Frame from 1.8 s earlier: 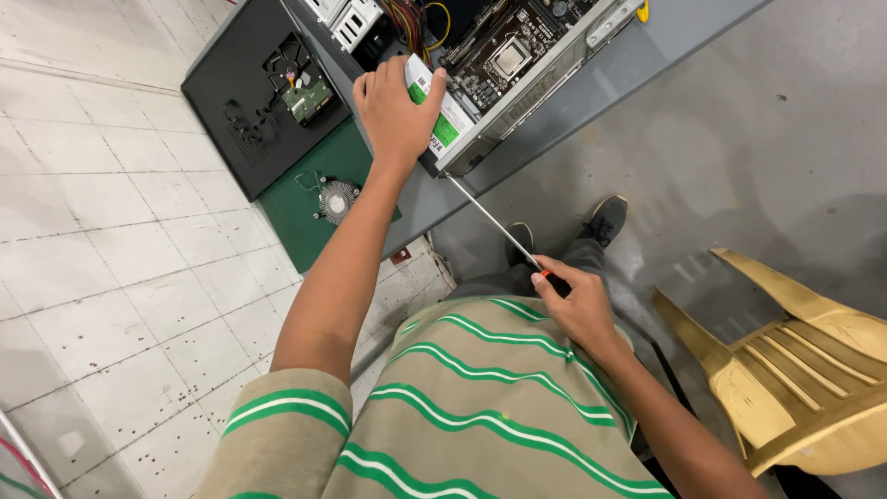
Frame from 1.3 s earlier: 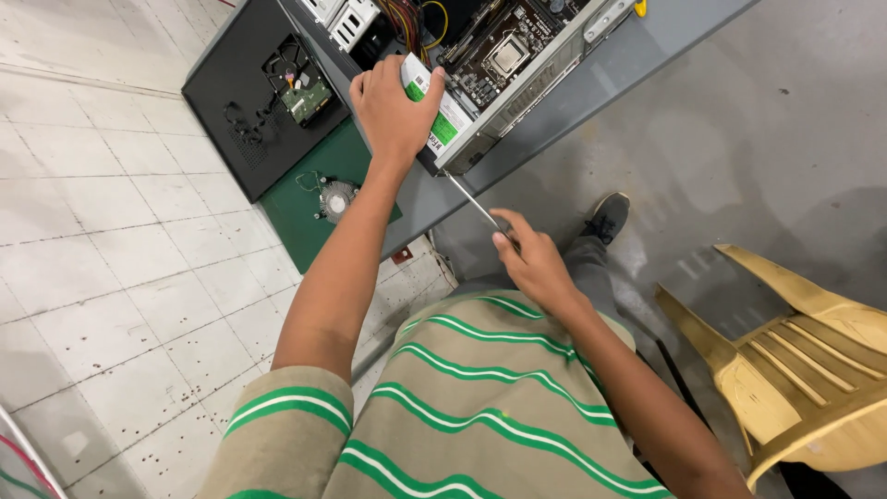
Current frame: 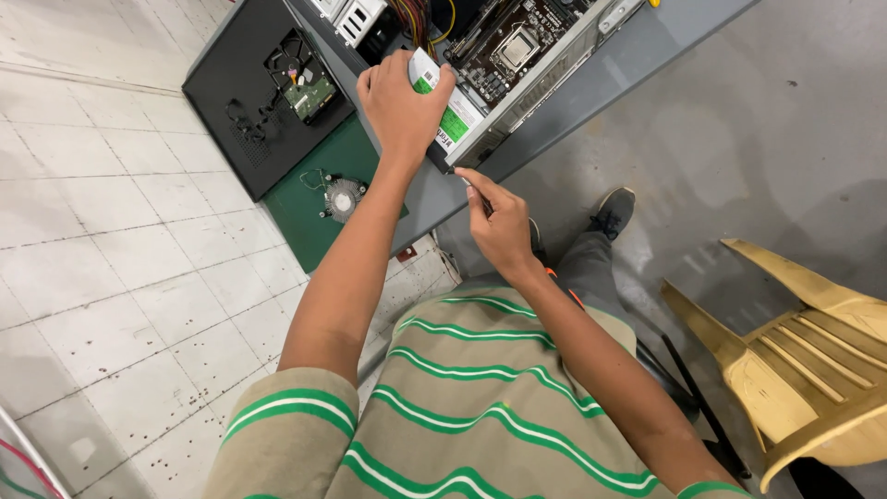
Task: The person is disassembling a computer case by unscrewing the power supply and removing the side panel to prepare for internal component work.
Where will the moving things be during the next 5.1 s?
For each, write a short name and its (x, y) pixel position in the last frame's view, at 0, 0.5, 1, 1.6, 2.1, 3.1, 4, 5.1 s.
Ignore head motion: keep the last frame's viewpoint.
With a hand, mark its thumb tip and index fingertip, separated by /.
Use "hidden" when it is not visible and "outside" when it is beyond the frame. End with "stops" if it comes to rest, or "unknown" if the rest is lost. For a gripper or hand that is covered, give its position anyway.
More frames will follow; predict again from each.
left hand: (443, 68)/(421, 70) (443, 69)/(421, 75) (442, 67)/(420, 71) (418, 111)/(394, 92) (464, 173)/(473, 178) (410, 167)/(430, 193) (414, 36)/(405, 60) (412, 35)/(395, 79)
right hand: (471, 190)/(456, 172) (471, 187)/(457, 171) (468, 183)/(461, 196) (470, 177)/(470, 195) (472, 172)/(471, 194) (549, 299)/(549, 272) (527, 293)/(541, 289) (516, 293)/(528, 298)

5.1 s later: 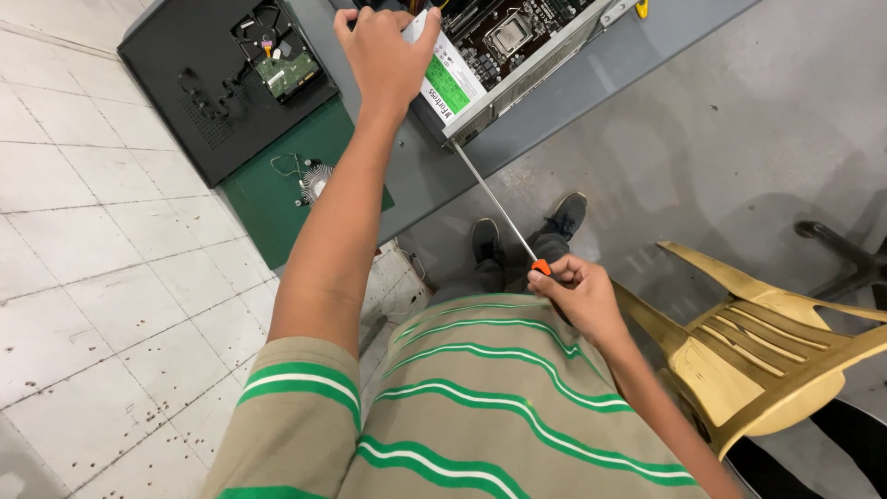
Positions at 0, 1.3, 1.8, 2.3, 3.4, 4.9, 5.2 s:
long screwdriver with orange and black handle: (513, 227) (517, 219) (524, 232) (517, 234) (517, 225) (529, 260) (529, 254)
left hand: (433, 9)/(407, 55) (433, 14)/(413, 51) (433, 12)/(415, 48) (432, 13)/(416, 38) (431, 12)/(416, 40) (445, 184)/(450, 183) (469, 186)/(474, 182)
right hand: (529, 278)/(540, 283) (550, 265)/(545, 276) (556, 270)/(545, 275) (544, 268)/(538, 280) (547, 259)/(528, 275) (559, 300)/(554, 298) (551, 295)/(548, 289)

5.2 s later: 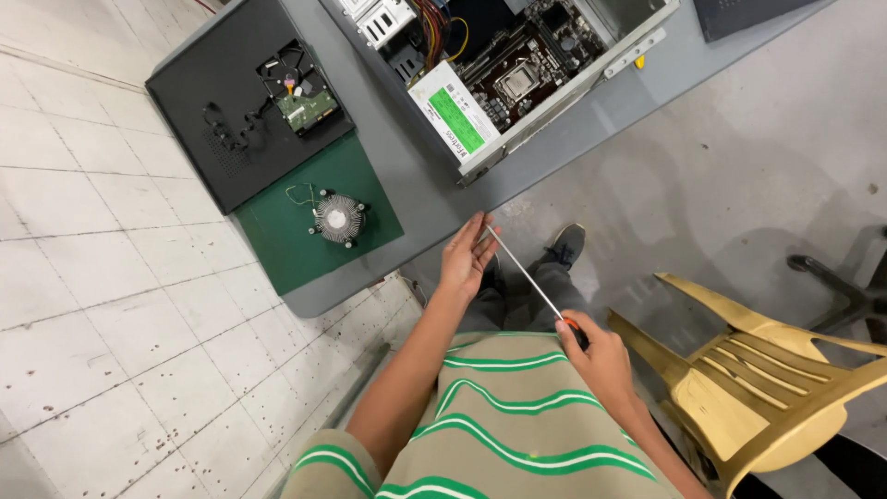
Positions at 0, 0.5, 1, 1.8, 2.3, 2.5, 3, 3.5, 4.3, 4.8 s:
long screwdriver with orange and black handle: (538, 288) (540, 260) (524, 251) (524, 248) (527, 240) (526, 238) (523, 244) (518, 245) (514, 243) (510, 246)
left hand: (478, 222)/(483, 218) (482, 194)/(484, 191) (468, 195)/(469, 194) (469, 193)/(469, 191) (464, 193)/(469, 190) (418, 186)/(422, 184) (472, 58)/(447, 57) (465, 62)/(444, 76) (455, 63)/(442, 85) (457, 65)/(443, 85)
right hand: (559, 329)/(556, 324) (554, 298)/(553, 292) (535, 288)/(534, 283) (535, 285)/(537, 277) (538, 279)/(544, 268) (533, 282)/(547, 267) (538, 283)/(540, 283) (532, 283)/(542, 284) (533, 280)/(537, 284) (525, 286)/(536, 287)

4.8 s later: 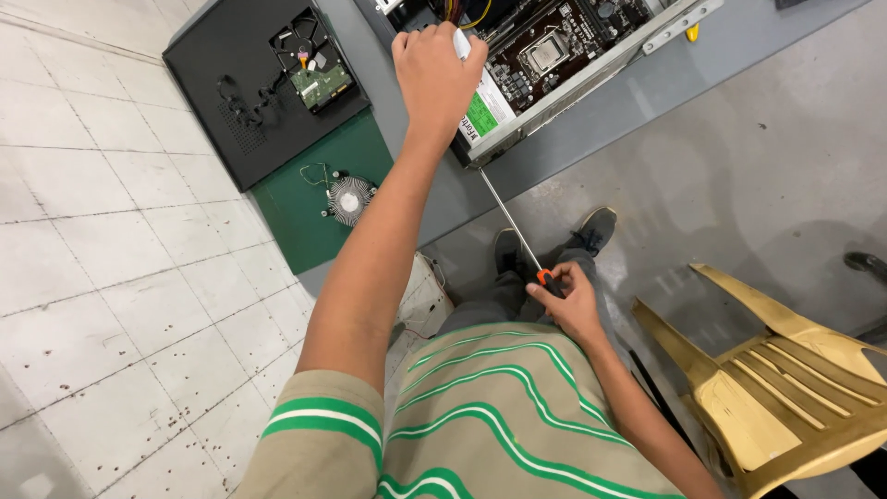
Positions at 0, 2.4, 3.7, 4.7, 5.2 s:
long screwdriver with orange and black handle: (521, 237) (516, 239) (402, 102) stops
left hand: (470, 36)/(456, 58) (469, 39)/(460, 12) (469, 32)/(460, 29) (397, 27)/(391, 24) (351, 84)/(331, 84)
right hand: (537, 278)/(549, 279) (543, 265)/(526, 268) (459, 228)/(455, 202) (533, 190)/(527, 185) outside

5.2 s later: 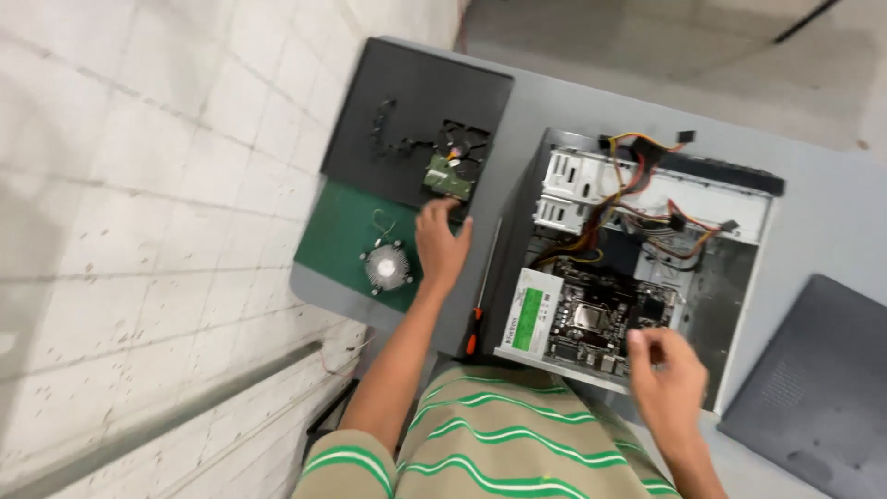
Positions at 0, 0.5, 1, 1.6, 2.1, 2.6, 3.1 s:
hard drive with green circuit board: (456, 161) (457, 158) (452, 175) stops
bundle of multicolored power cables: (631, 204) (631, 204) (631, 204) (631, 204) (636, 216) (613, 231) (616, 231)
left hand: (468, 221)/(456, 206) (479, 196)/(426, 158) (468, 211)/(419, 174) (439, 175)/(440, 176) (483, 299)/(484, 305) (471, 284)/(469, 292) (470, 280)/(466, 288)
right hand: (628, 341)/(625, 349) (607, 333)/(609, 343) (605, 333)/(604, 343) (613, 327)/(607, 335) (663, 244)/(703, 255) (623, 291)/(609, 288) (684, 248)/(692, 241)

